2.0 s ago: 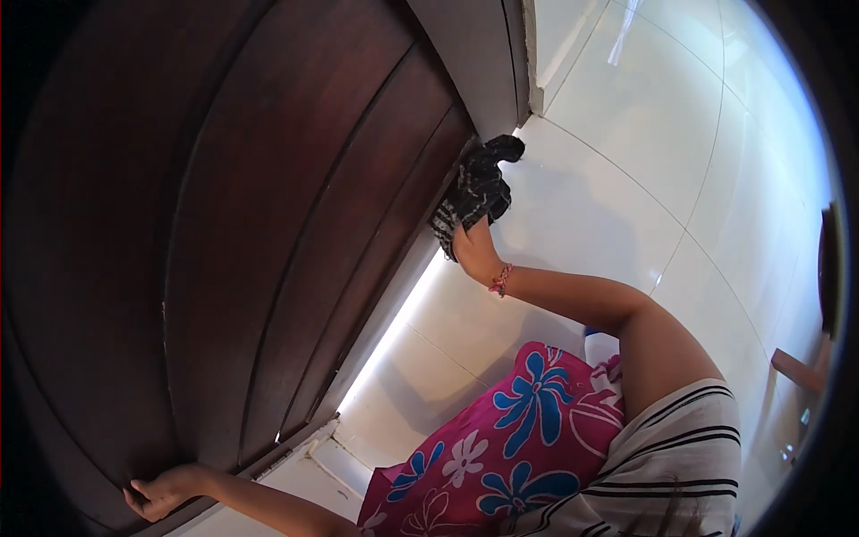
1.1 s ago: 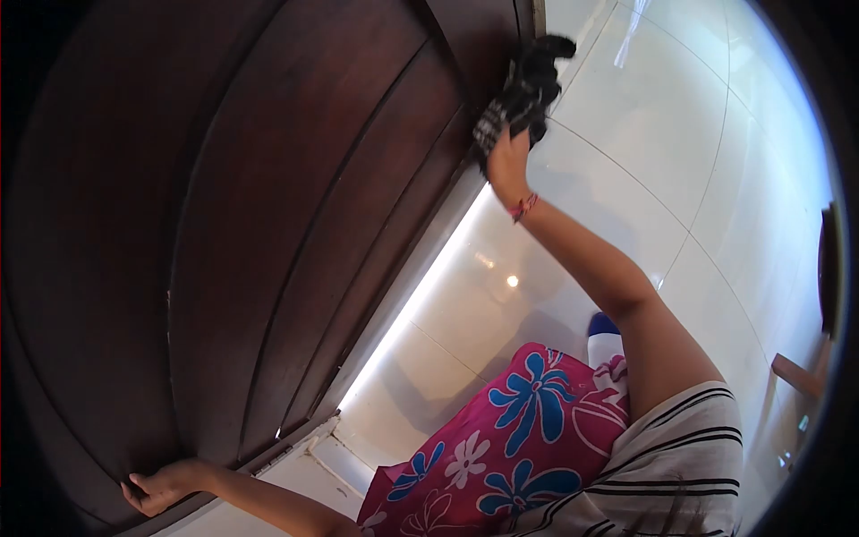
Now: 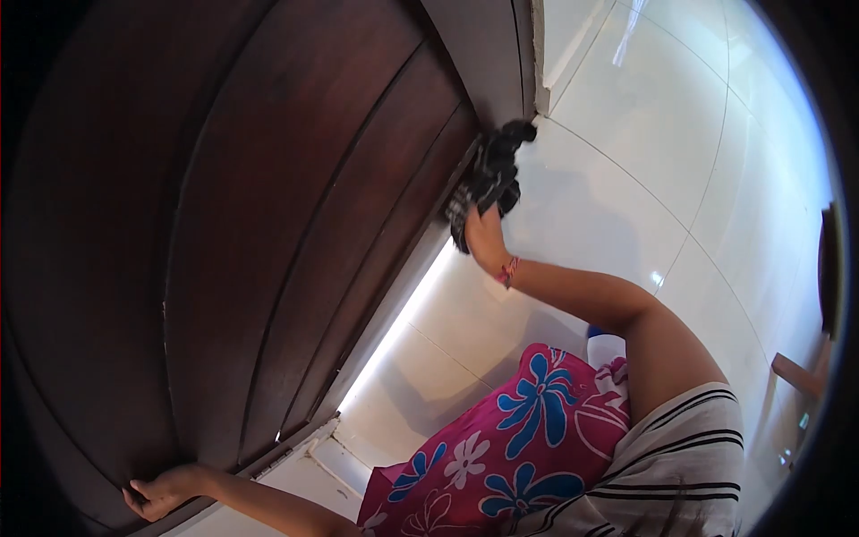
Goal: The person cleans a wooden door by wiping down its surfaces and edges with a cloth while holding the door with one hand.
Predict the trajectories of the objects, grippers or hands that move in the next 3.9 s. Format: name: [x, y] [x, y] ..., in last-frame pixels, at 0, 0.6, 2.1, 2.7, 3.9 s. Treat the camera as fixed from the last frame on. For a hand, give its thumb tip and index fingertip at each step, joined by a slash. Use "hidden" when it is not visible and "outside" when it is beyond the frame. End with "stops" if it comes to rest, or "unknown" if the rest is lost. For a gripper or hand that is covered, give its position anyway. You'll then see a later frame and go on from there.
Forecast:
black cloth with white stripes: [490, 177] [505, 156] [494, 183] [509, 160] [513, 127]
right hand: [469, 198]/[469, 178] [485, 169]/[494, 149] [474, 197]/[478, 176] [488, 177]/[494, 153] [491, 149]/[499, 126]

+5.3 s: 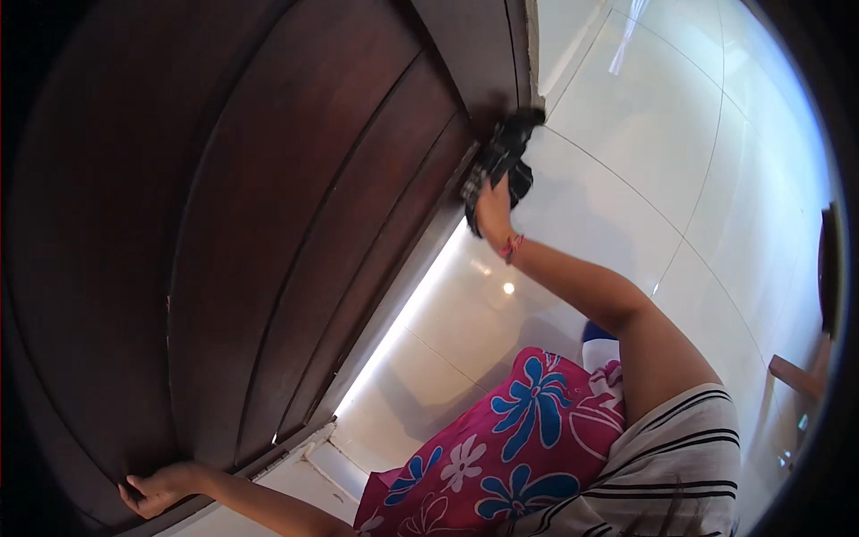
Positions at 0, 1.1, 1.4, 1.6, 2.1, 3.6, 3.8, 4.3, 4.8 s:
black cloth with white stripes: [502, 158] [508, 104] [497, 157] [487, 160] [488, 140] [505, 138] [501, 103] [499, 118] [506, 144]
right hand: [481, 177]/[488, 158] [477, 134]/[497, 105] [477, 177]/[487, 153] [468, 189]/[485, 160] [464, 181]/[466, 140] [483, 155]/[488, 137] [473, 143]/[487, 110] [473, 157]/[483, 120] [493, 159]/[495, 141]

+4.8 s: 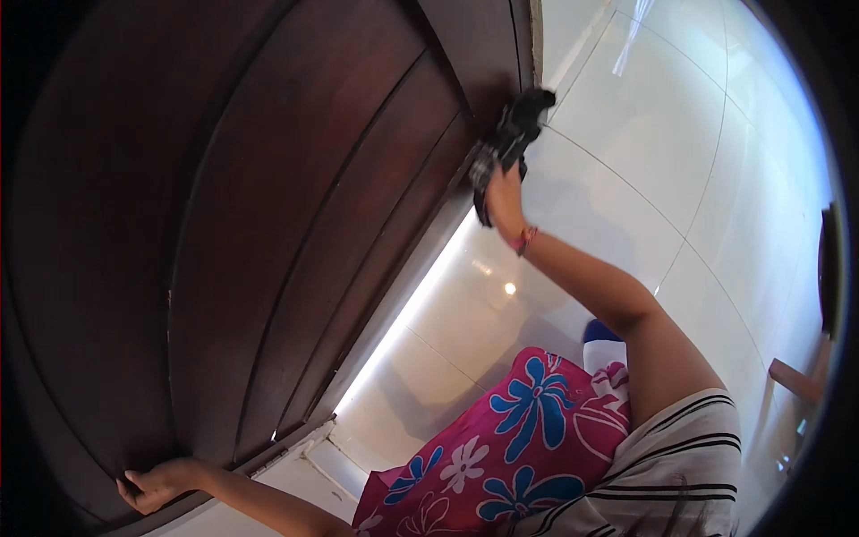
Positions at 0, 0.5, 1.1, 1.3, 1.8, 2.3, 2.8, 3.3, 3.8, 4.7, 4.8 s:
black cloth with white stripes: [509, 144] [517, 90] [517, 97] [512, 125] [519, 78] [497, 109] [486, 155] [502, 137] [518, 90] [497, 145] [491, 154]
right hand: [495, 159]/[497, 141] [485, 120]/[501, 96] [488, 125]/[496, 102] [492, 144]/[501, 122] [489, 109]/[508, 76] [469, 143]/[487, 103] [467, 179]/[483, 141] [480, 162]/[487, 135] [490, 117]/[496, 94] [480, 175]/[487, 147] [469, 180]/[478, 147]

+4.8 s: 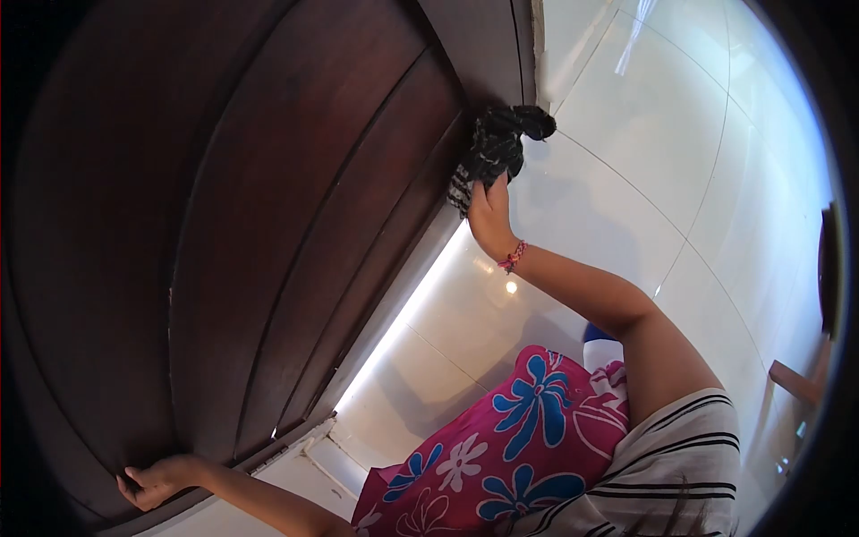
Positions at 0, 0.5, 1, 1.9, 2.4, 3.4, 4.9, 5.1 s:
black cloth with white stripes: [494, 152] [512, 121] [528, 90] [493, 146] [508, 109] [564, 92] [518, 125] [510, 72]
right hand: [472, 178]/[481, 145] [494, 147]/[497, 122] [504, 113]/[505, 90] [476, 173]/[483, 138] [485, 140]/[492, 108] [479, 144]/[469, 107] [507, 144]/[510, 131] [492, 104]/[523, 61]

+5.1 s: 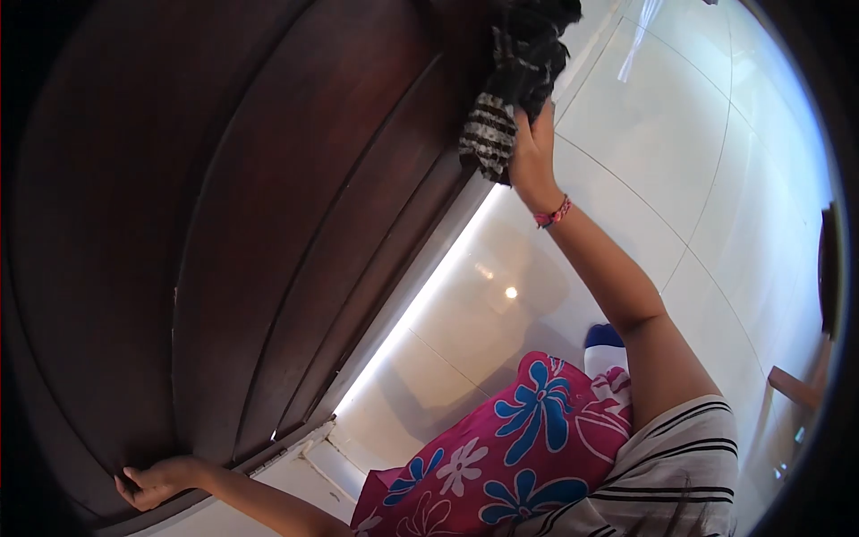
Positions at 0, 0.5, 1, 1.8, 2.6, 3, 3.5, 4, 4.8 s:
black cloth with white stripes: [517, 78] [507, 142] [491, 107] [514, 111] [503, 86] [505, 97] [503, 82] [469, 107] [470, 90]
right hand: [499, 110]/[529, 67] [490, 161]/[499, 131] [480, 128]/[490, 79] [502, 119]/[501, 91] [492, 88]/[497, 55] [492, 103]/[498, 71] [497, 75]/[502, 51] [459, 126]/[480, 77] [459, 110]/[460, 61]

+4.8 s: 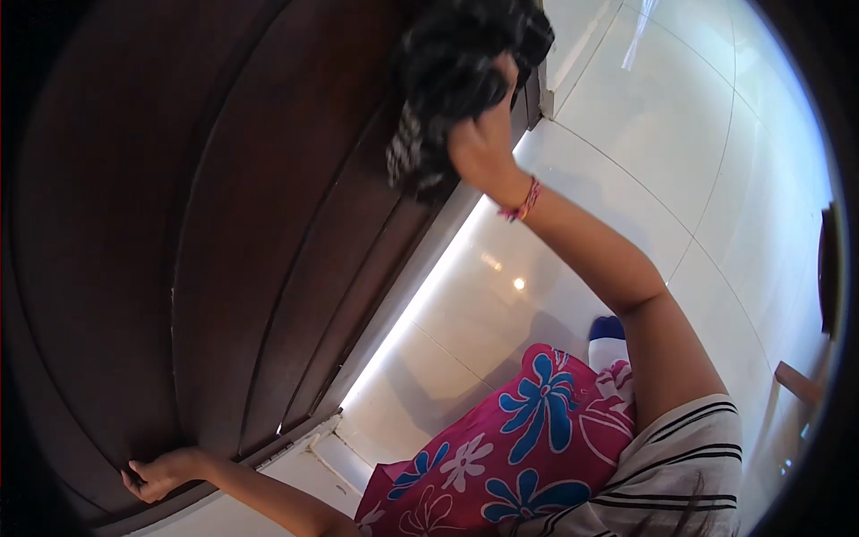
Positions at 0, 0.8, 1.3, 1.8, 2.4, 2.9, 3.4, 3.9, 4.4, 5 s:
black cloth with white stripes: [459, 81] [466, 114] [494, 139] [483, 82] [480, 112] [486, 145] [478, 121] [466, 116] [483, 83] [469, 96]
right hand: [449, 102]/[448, 52] [454, 137]/[464, 87] [484, 145]/[485, 122] [472, 91]/[468, 60] [468, 136]/[463, 102] [472, 169]/[465, 136] [469, 155]/[465, 103] [459, 154]/[453, 94] [463, 111]/[456, 75] [451, 126]/[454, 74]

